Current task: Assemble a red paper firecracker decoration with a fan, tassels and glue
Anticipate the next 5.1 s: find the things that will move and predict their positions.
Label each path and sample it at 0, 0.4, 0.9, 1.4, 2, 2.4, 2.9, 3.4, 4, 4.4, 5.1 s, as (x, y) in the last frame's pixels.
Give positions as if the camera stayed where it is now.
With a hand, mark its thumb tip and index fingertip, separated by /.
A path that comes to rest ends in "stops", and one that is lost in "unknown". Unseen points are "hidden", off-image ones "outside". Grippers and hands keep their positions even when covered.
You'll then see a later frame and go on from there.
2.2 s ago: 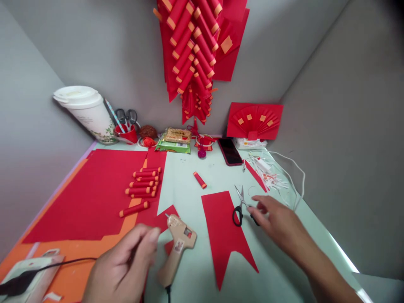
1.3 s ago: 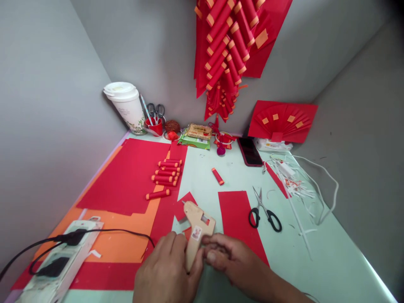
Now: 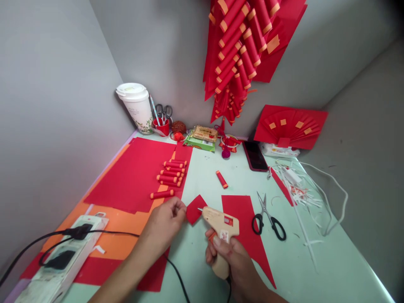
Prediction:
left hand: (185, 207)/(185, 215) (182, 207)/(184, 212) (174, 201)/(175, 201) (173, 200)/(172, 200) (174, 201)/(173, 201) (174, 201)/(173, 202) stops
right hand: (215, 235)/(206, 238) (211, 230)/(206, 243) (208, 226)/(205, 245) (209, 225)/(205, 246) (208, 226)/(207, 248) stops

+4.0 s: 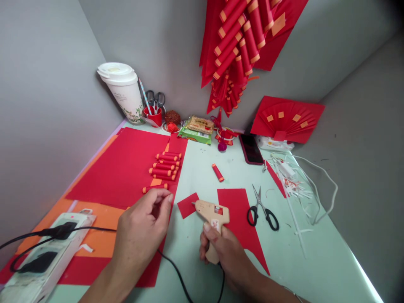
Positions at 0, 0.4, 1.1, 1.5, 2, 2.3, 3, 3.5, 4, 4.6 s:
right hand: (204, 220)/(204, 244) (203, 220)/(203, 244) (204, 221)/(203, 245) (204, 222)/(202, 244) (204, 222)/(203, 248) (203, 223)/(204, 246) (204, 222)/(204, 246) (204, 222)/(199, 238) (205, 221)/(198, 235) (206, 220)/(199, 233)

